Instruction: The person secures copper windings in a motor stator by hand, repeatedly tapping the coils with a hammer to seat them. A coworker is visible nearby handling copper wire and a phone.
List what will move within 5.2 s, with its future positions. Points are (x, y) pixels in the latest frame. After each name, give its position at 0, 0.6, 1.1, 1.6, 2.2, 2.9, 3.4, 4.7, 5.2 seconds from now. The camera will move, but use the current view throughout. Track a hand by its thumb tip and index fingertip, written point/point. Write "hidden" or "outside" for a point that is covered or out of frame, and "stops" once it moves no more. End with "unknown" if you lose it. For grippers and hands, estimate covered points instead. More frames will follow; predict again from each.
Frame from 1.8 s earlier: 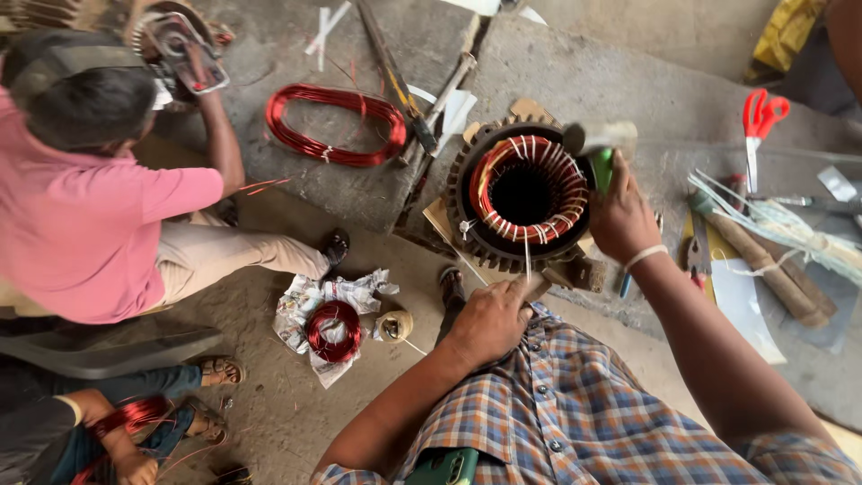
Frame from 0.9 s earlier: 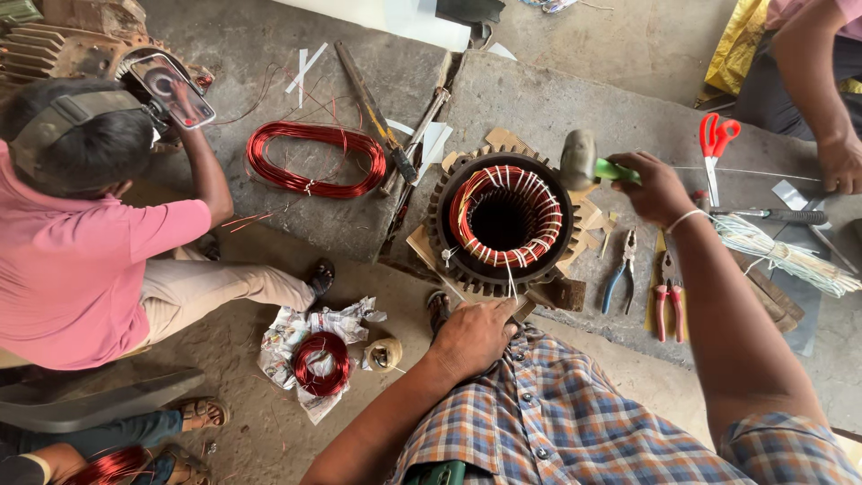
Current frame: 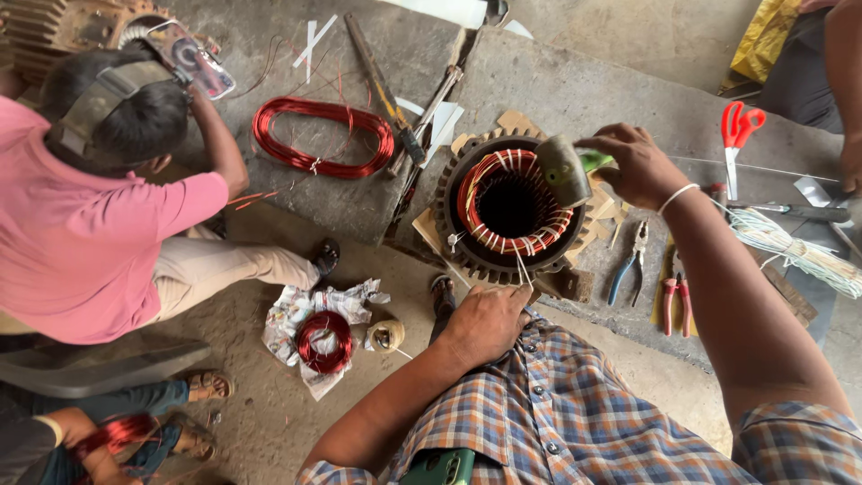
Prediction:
green-handled mallet: (578, 166) (553, 176) (553, 176) (553, 176) (553, 176) (553, 176) (558, 165) (587, 270) (649, 148)
white lacing string: (521, 271) (484, 269) (503, 268) (504, 270) (517, 267) (528, 258) (534, 232) (547, 219) (534, 269)
left hand: (529, 322)/(526, 288) (514, 342)/(534, 327) (497, 262)/(484, 250) (502, 252)/(493, 243) (510, 250)/(497, 238) (519, 251)/(526, 243) (494, 208)/(496, 205) (532, 210)/(515, 205) (537, 290)/(546, 297)
right hand: (595, 172)/(578, 143) (505, 282)/(498, 273) (507, 296)/(497, 289) (510, 225)/(515, 228) (525, 225)/(524, 239) (547, 269)/(534, 289) (568, 163)/(562, 142) (580, 287)/(595, 274) (616, 197)/(615, 190)

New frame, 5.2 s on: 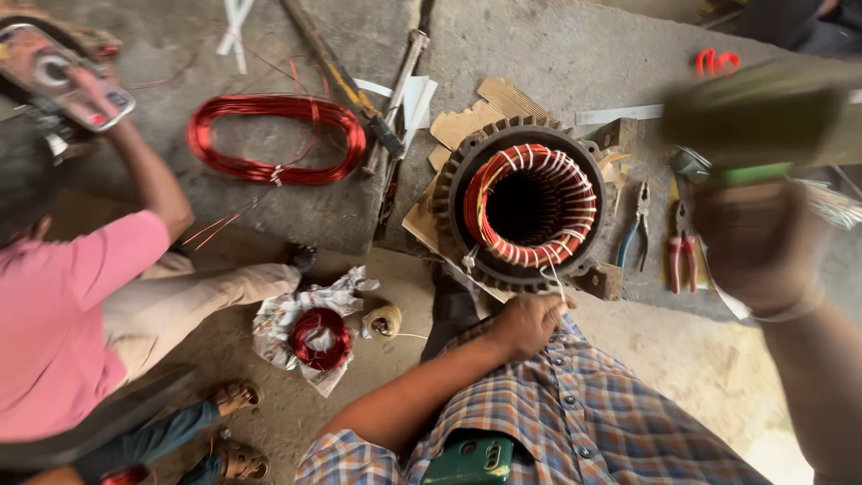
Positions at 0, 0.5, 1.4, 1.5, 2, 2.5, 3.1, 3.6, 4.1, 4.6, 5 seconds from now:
green-handled mallet: (754, 141) (636, 219) (780, 86) (580, 221) (658, 278) (587, 229) (541, 111) (566, 120) stops
white lacing string: (556, 278) (582, 313) (588, 291) (586, 286) (554, 253) (545, 251) (548, 252) (557, 262) (559, 260) (551, 253) (560, 261)
left hand: (565, 305)/(574, 309) (582, 331)/(585, 341) (583, 312)/(587, 321) (584, 307)/(587, 314) (559, 279)/(565, 286) (559, 281)/(560, 280) (563, 291)/(558, 282) (568, 299)/(558, 310) (602, 306)/(603, 295) (538, 231)/(520, 233) (552, 249)/(533, 240)
right hand: (693, 207)/(685, 194) (639, 248)/(631, 268) (677, 183)/(702, 188) (598, 256)/(623, 271) (639, 281)/(626, 249) (596, 241)/(608, 228) (555, 123)/(555, 105) (570, 143)/(576, 106) (582, 306)/(562, 280) (570, 288)/(551, 280) (537, 228)/(544, 230)

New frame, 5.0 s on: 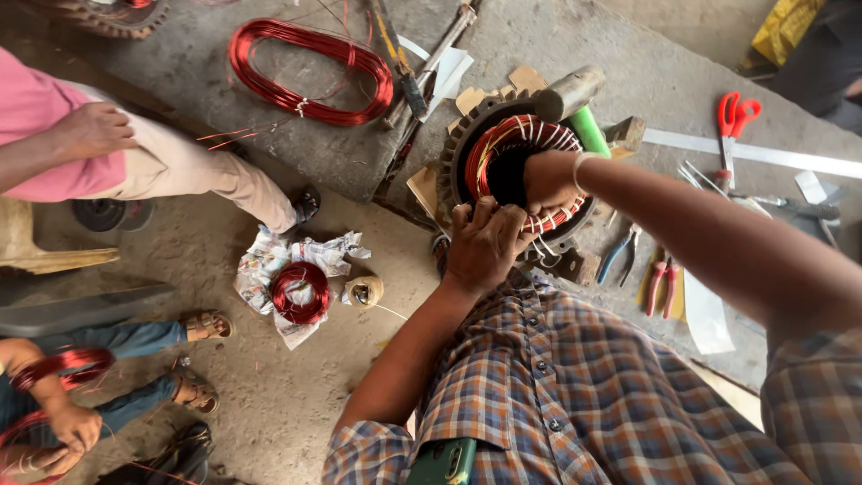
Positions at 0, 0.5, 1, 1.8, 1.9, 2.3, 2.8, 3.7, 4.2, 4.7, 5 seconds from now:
green-handled mallet: (576, 108) (576, 108) (576, 108) (566, 97) (566, 96) (594, 252) (573, 253) (665, 150) (556, 191) (637, 99) (598, 160)
white lacing string: (541, 248) (545, 247) (548, 218) (539, 226) (539, 209) (547, 204) (564, 210) (544, 255) (556, 261) (557, 258) (552, 250)
left hand: (536, 232)/(519, 217) (539, 231)/(523, 212) (535, 230)/(522, 205) (494, 186)/(496, 185) (492, 183)/(494, 178) (523, 172)/(521, 179) (531, 175)/(527, 183) (545, 286)/(547, 287) (546, 295)/(551, 297) (546, 287)/(547, 293) (548, 281)/(546, 284)
right hand: (528, 215)/(535, 220) (531, 216)/(535, 215) (577, 194)/(567, 221) (554, 111)/(582, 104) (559, 106)/(582, 102) (592, 279)/(590, 273) (562, 284)/(565, 268) (600, 192)/(601, 198) (568, 211)/(587, 205) (621, 142)/(616, 143) (599, 198)/(599, 204)

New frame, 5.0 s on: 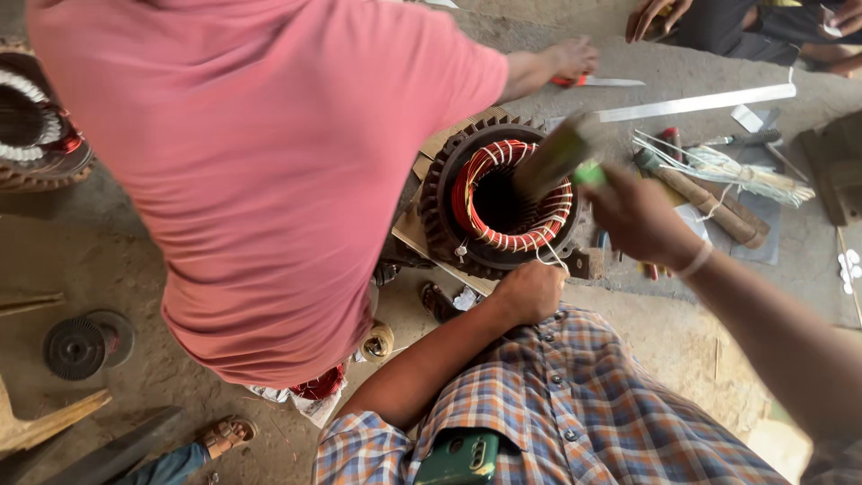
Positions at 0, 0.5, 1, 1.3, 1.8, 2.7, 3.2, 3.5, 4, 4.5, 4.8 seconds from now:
green-handled mallet: (566, 162) (575, 189) (595, 148) (600, 108) stops
white lacing string: (550, 255) (524, 250) (536, 253) (539, 249) (565, 264) (534, 204) (511, 197) (527, 211) (554, 237) (555, 240) (527, 233)
left hand: (557, 285)/(556, 288) (522, 294)/(535, 275) (557, 291)/(545, 289) (558, 289)/(547, 290) (507, 218)/(512, 212) (537, 178)/(523, 164) (506, 139)/(497, 142) (596, 201)/(622, 188) (535, 250)/(521, 226) (534, 241)/(518, 237) (514, 207)/(520, 208)
right hand: (581, 197)/(581, 201) (592, 215)/(592, 204) (607, 149)/(609, 144) (532, 240)/(516, 234) (552, 255)/(545, 250) (551, 266)/(539, 255) (549, 277)/(532, 255) (552, 229)/(539, 219) (563, 225)/(555, 221) (553, 225)/(557, 229) (568, 246)/(562, 248)

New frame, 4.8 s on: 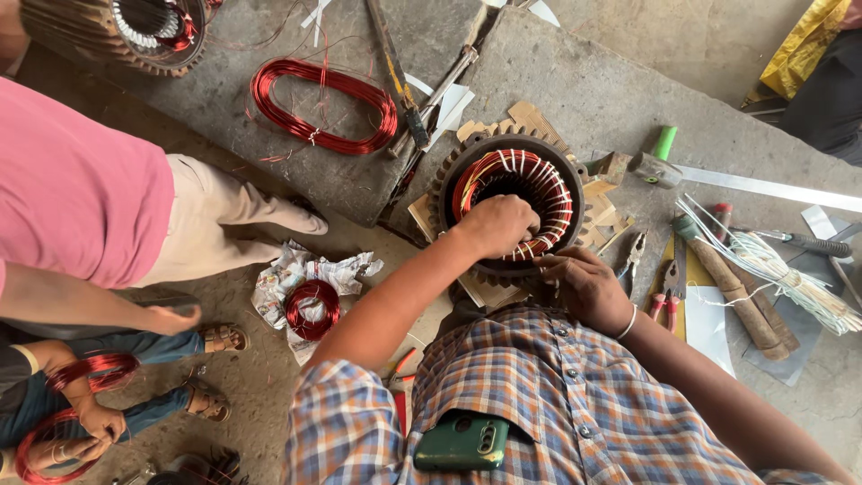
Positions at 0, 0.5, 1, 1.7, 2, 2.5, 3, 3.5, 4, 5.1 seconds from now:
green-handled mallet: (660, 162) (660, 162) (660, 162) (660, 162) (660, 162) (660, 162) (653, 173) (687, 254) (691, 382) (596, 211)
white lacing string: (528, 251) (539, 240) (536, 238) (564, 238) (579, 238) (570, 228) (574, 229) (575, 236) (577, 234) (576, 271)
left hand: (529, 223)/(534, 227) (528, 237)/(528, 231) (527, 240)/(539, 229) (549, 219)/(592, 190) (564, 245)/(577, 207) (534, 222)/(533, 218) (529, 218)/(532, 217) (512, 232)/(519, 228) (526, 212)/(522, 221) (563, 311)/(568, 307)
right hand: (560, 275)/(550, 274) (553, 289)/(538, 272) (551, 293)/(539, 273) (543, 258)/(555, 223) (572, 240)/(570, 242) (696, 157)/(689, 147) (649, 163)/(647, 154) (686, 286)/(675, 263) (642, 370)/(630, 352) (616, 232)/(618, 227)

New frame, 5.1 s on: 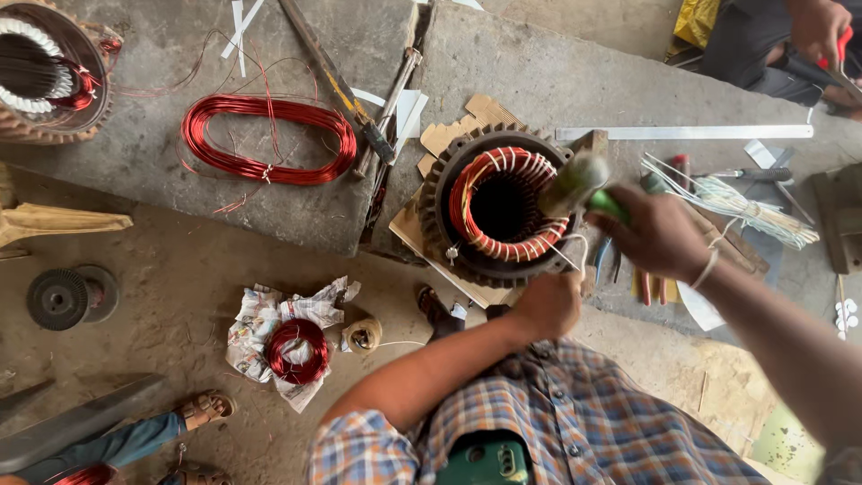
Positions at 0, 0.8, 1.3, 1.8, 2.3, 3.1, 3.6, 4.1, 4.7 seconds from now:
green-handled mallet: (583, 190) (543, 203) (624, 214) (613, 157) (631, 119) stops
white lacing string: (572, 252) (580, 263) (580, 249) (562, 254) (562, 240) (551, 267) (559, 270) (545, 211) (529, 192)
left hand: (571, 294)/(573, 288) (577, 296)/(588, 285) (576, 285)/(583, 275) (583, 286)/(576, 283) (593, 266)/(577, 272) (528, 225)/(528, 217) (542, 224)/(542, 211) (537, 188)/(533, 174) (535, 146)/(506, 138)
right hand: (612, 208)/(610, 201) (550, 228)/(571, 209) (617, 249)/(627, 241) (605, 150)/(598, 169) (550, 242)/(540, 235) (569, 252)/(556, 250) (578, 270)/(555, 258) (579, 271)/(555, 255) (573, 270)/(565, 258)

